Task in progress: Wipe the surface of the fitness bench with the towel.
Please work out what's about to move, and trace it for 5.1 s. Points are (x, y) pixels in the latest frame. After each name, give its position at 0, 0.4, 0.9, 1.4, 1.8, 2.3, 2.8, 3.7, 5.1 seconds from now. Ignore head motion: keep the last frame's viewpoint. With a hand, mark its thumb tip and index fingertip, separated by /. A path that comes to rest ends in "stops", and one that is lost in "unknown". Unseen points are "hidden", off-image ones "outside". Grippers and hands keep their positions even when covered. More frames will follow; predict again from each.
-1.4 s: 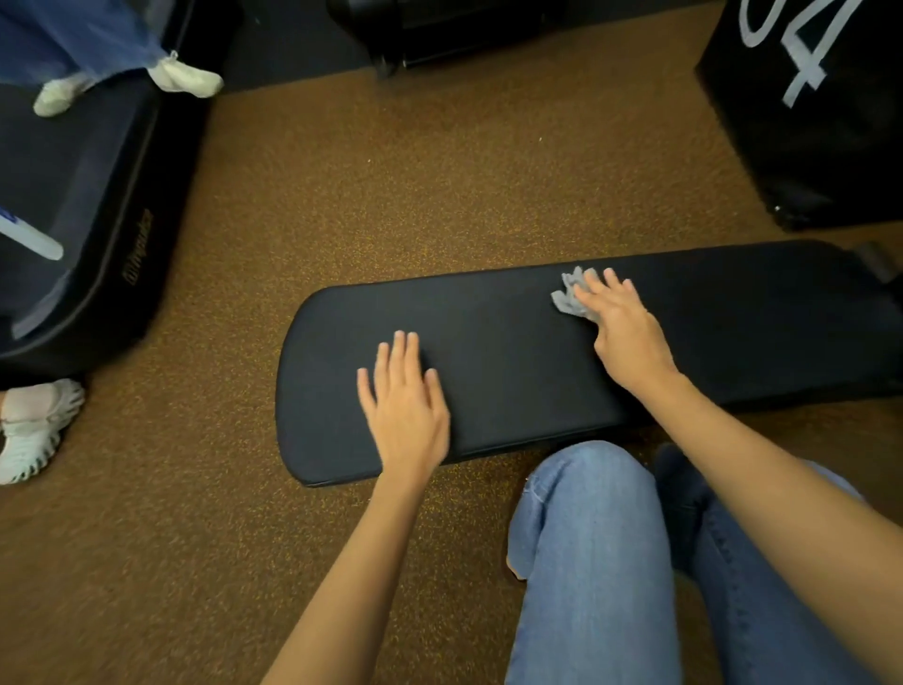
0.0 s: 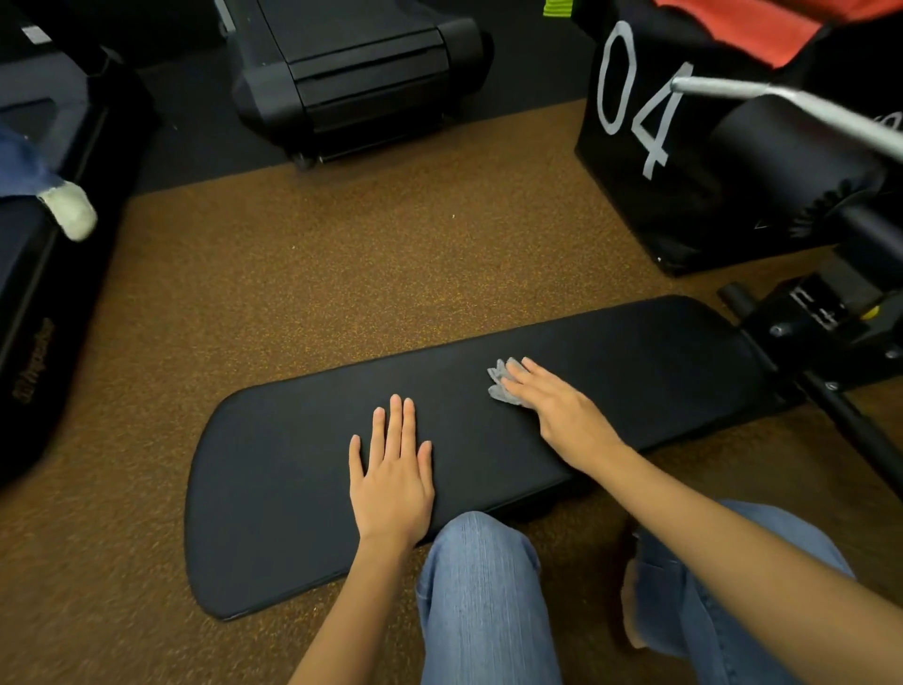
small gray towel: (506, 383) (471, 387) (433, 358) (455, 363) (491, 360) (512, 413) (495, 456) (352, 438) (578, 431)
left hand: (421, 443)/(403, 403) (421, 441)/(402, 403) (420, 442)/(403, 403) (420, 442)/(404, 402) (421, 441)/(405, 402) (420, 437)/(405, 397) (395, 447)/(387, 415) (347, 489)/(314, 454) (543, 403)/(522, 363)
right hand: (547, 405)/(508, 371) (504, 411)/(471, 377) (460, 375)/(433, 341) (489, 391)/(457, 352) (513, 390)/(494, 352) (546, 462)/(513, 408) (541, 487)/(496, 444) (386, 454)/(346, 440) (621, 464)/(582, 425)

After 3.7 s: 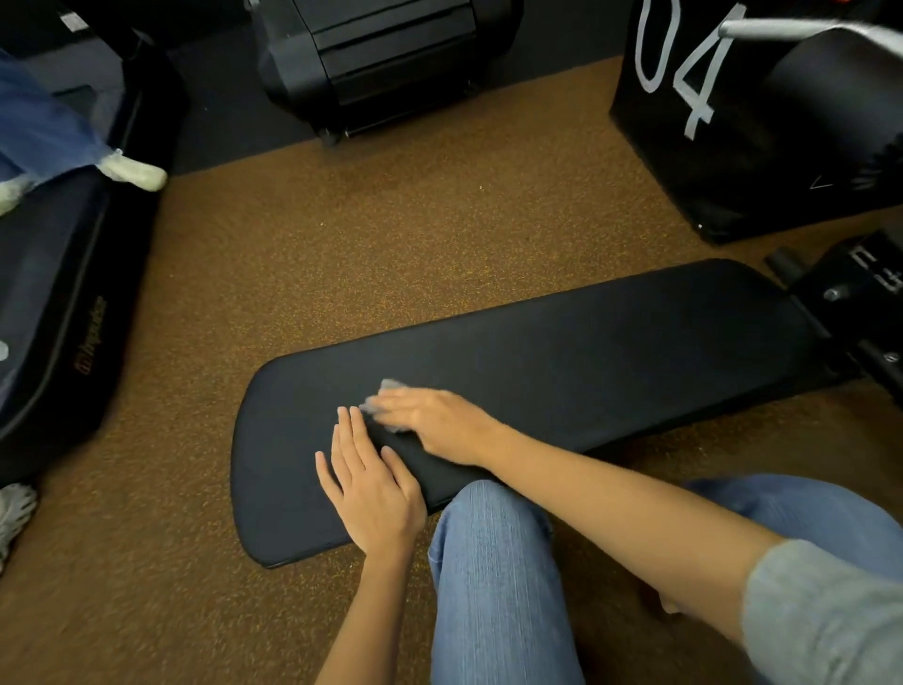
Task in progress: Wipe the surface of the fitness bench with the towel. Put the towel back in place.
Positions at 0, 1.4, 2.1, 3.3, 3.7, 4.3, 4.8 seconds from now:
small gray towel: (384, 403) (610, 397) (744, 376) (602, 312) (692, 276) (695, 342) (711, 347)
left hand: (380, 450)/(348, 416) (574, 368)/(553, 328) (585, 383)/(582, 345) (586, 384)/(580, 344) (585, 383)/(581, 344) (625, 379)/(625, 350) (723, 411)/(705, 362)
right hand: (416, 418)/(378, 404) (655, 431)/(614, 391) (766, 428)/(754, 369) (631, 339)/(597, 306) (719, 301)/(690, 275) (678, 365)/(681, 307) (750, 395)/(733, 348)

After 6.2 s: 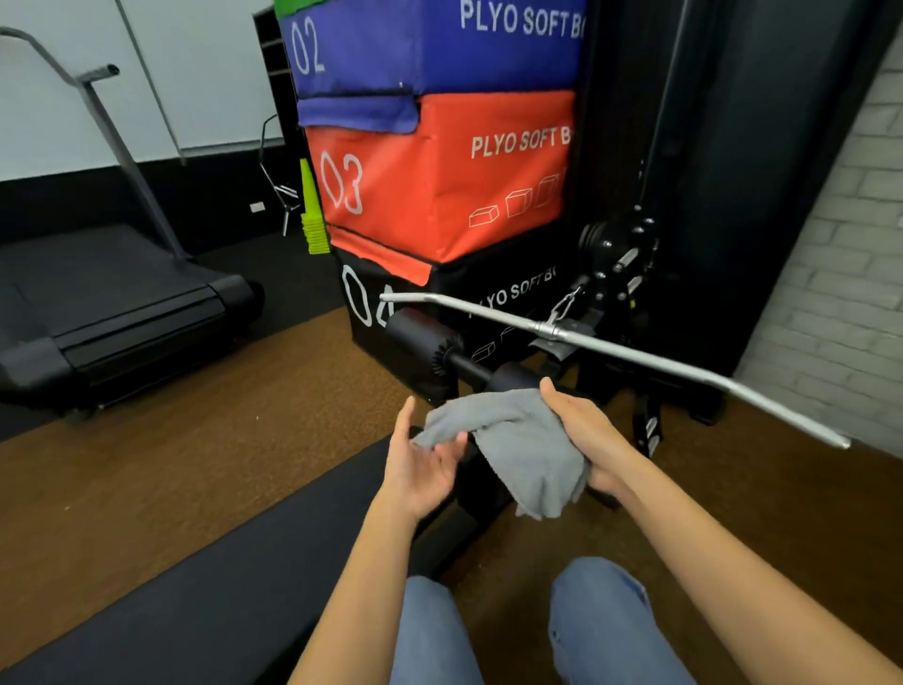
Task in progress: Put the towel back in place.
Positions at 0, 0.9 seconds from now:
small gray towel: (518, 445) (534, 418)
left hand: (428, 398)/(471, 414) (513, 366)/(494, 356)
right hand: (537, 382)/(513, 409) (577, 384)/(585, 393)

